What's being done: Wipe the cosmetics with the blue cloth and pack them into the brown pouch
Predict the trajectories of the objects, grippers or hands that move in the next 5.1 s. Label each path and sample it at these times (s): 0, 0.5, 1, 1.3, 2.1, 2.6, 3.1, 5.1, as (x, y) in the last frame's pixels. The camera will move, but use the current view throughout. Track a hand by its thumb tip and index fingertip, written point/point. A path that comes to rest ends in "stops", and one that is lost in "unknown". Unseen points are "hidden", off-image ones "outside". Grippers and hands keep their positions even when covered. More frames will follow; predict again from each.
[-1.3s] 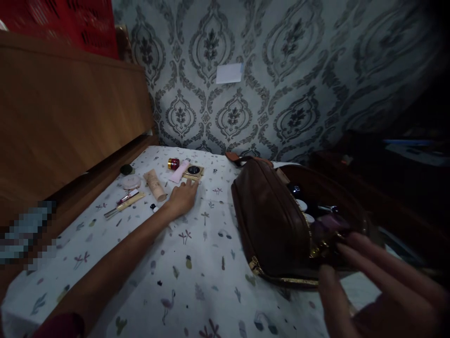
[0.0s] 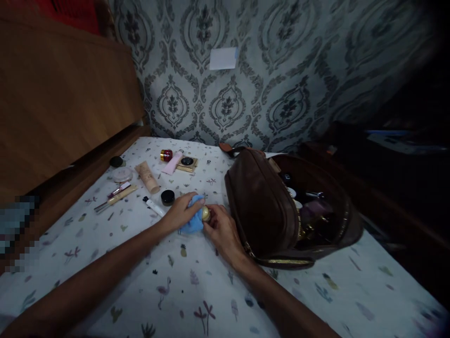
blue cloth: (195, 219) (204, 215) (195, 216) (193, 214) (210, 221) (199, 221) (194, 219) (206, 234)
left hand: (204, 200)/(199, 208) (209, 210)/(208, 209) (203, 201)/(203, 202) (200, 195)/(198, 202) (213, 215)/(215, 207) (204, 208)/(207, 201) (203, 195)/(201, 203) (215, 219)/(217, 220)
right hand: (206, 222)/(202, 213) (208, 223)/(207, 224) (205, 226)/(198, 216) (199, 222)/(201, 209) (207, 222)/(206, 222) (202, 229)/(201, 220) (201, 221)/(204, 208) unknown

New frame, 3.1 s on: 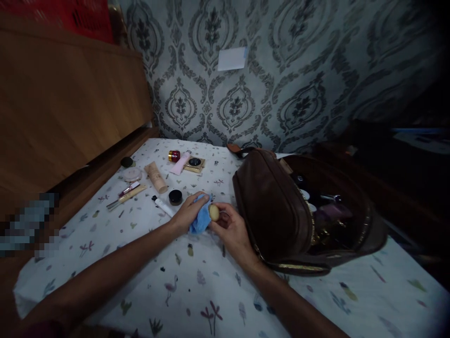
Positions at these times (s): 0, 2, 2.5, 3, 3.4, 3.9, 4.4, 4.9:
blue cloth: (201, 219) (213, 234) (211, 233) (212, 218) (213, 227) (223, 229) (265, 226) (239, 226)
small pale yellow jar: (214, 213) hidden hidden hidden (225, 227) (250, 241) (334, 233) (352, 249)
left hand: (211, 195)/(209, 203) (222, 219)/(224, 220) (221, 218)/(223, 219) (210, 194)/(217, 197) (220, 206)/(222, 212) (223, 214)/(235, 208) (260, 233)/(316, 243) (274, 257)/(317, 259)

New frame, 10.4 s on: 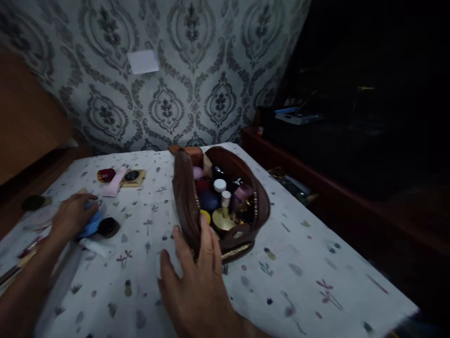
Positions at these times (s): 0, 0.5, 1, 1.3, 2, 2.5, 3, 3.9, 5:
blue cloth: (90, 223) (81, 230) (118, 207) (118, 207) (16, 264) (33, 253) (49, 242) (71, 218) (121, 199)
square gold compact with black center: (133, 177) (133, 177) (122, 179) (95, 189) stops
small jar with dark green lid: (34, 203) (34, 203) (34, 203) (34, 203) (34, 203) (34, 203) (26, 205) (49, 199) (49, 199)
left hand: (96, 201)/(95, 200) (88, 209)/(103, 205) (137, 184)/(137, 177) (116, 193)/(134, 183) (51, 235)/(48, 236) (90, 208)/(87, 207) (61, 201)/(62, 197) (120, 197)/(127, 192) (129, 172)/(136, 173)
right hand: (164, 266)/(164, 257) (176, 269)/(164, 269) (145, 267)/(133, 268) (152, 261)/(145, 262) (151, 260)/(148, 263) stops

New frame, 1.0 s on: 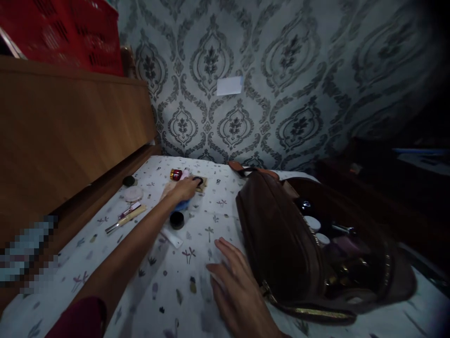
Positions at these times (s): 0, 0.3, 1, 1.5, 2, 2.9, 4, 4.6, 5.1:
blue cloth: (182, 205) (185, 205) (116, 222) (126, 218) (135, 215) (158, 203) (188, 199) (134, 241) (135, 239)
beige cosmetic tube: (168, 190) (168, 190) (168, 190) (163, 197) (171, 198) stops
square gold compact with black center: (200, 183) (205, 192) stops
small jar with dark green lid: (129, 181) (129, 181) (129, 181) (129, 181) (128, 182) (144, 182) stops
left hand: (202, 189)/(202, 183) (187, 193)/(202, 189) (137, 210)/(134, 209) (167, 199)/(162, 197) (150, 187)/(148, 183) (194, 199)/(197, 195) (202, 178)/(204, 179) (160, 232)/(173, 215) (161, 212)/(166, 204)

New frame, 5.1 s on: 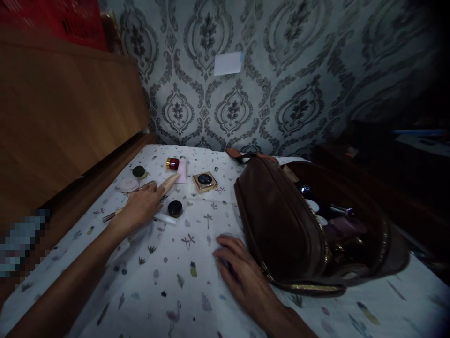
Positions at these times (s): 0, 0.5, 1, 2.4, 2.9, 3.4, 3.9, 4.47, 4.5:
blue cloth: (133, 229) (135, 227) (136, 224) hidden hidden (188, 227) (203, 234) (203, 242) (202, 242)
round black jar: (175, 208) (175, 208) (183, 213) (181, 214) (181, 214) (198, 224) (213, 231) hidden hidden
left hand: (159, 202)/(163, 194) (147, 186)/(147, 187) (187, 217)/(189, 210) (166, 192)/(162, 185) (177, 198)/(174, 192) (205, 231)/(206, 217) (213, 234)/(218, 227) (213, 241)/(217, 242) (213, 240)/(217, 241)
right hand: (222, 260)/(213, 261) (222, 260)/(212, 259) (221, 260)/(211, 259) (207, 258)/(198, 257) (207, 260)/(198, 258) (207, 251)/(204, 231) (218, 239)/(214, 231) (203, 257)/(200, 239) (203, 259)/(199, 238)

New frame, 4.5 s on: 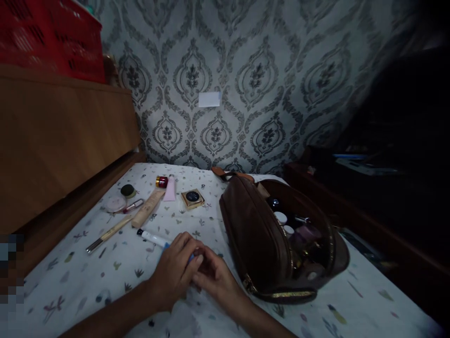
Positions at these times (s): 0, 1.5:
left hand: (200, 253)/(204, 255) (204, 270)/(196, 249)
right hand: (191, 272)/(187, 253) (198, 278)/(199, 252)

